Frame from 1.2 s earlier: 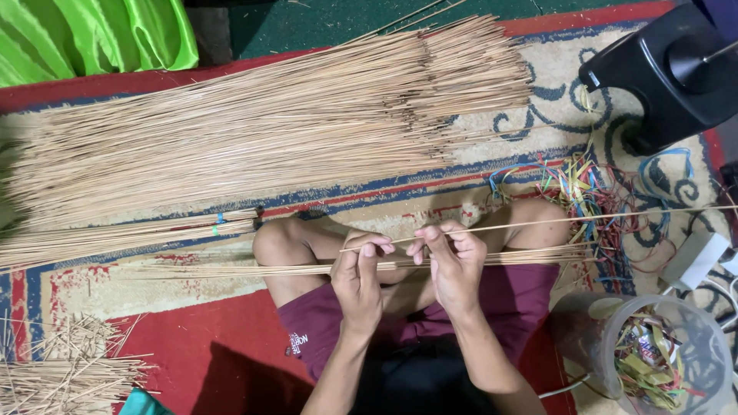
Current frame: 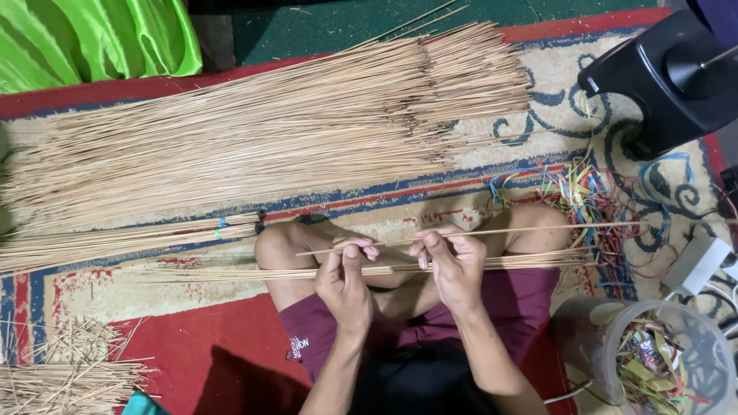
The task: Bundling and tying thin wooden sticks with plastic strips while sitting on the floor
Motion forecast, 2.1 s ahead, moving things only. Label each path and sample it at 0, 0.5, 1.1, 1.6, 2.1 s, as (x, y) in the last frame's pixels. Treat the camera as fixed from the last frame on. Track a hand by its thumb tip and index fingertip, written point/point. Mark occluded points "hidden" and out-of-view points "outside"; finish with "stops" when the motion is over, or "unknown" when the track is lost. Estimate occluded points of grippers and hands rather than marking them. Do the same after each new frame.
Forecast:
single thin wooden stick: (510, 228) (511, 237) (509, 232) (500, 233) (496, 239)
right hand: (428, 234)/(417, 234) (424, 234)/(424, 265) (429, 234)/(412, 240) (426, 235)/(409, 237) (425, 232)/(413, 246)

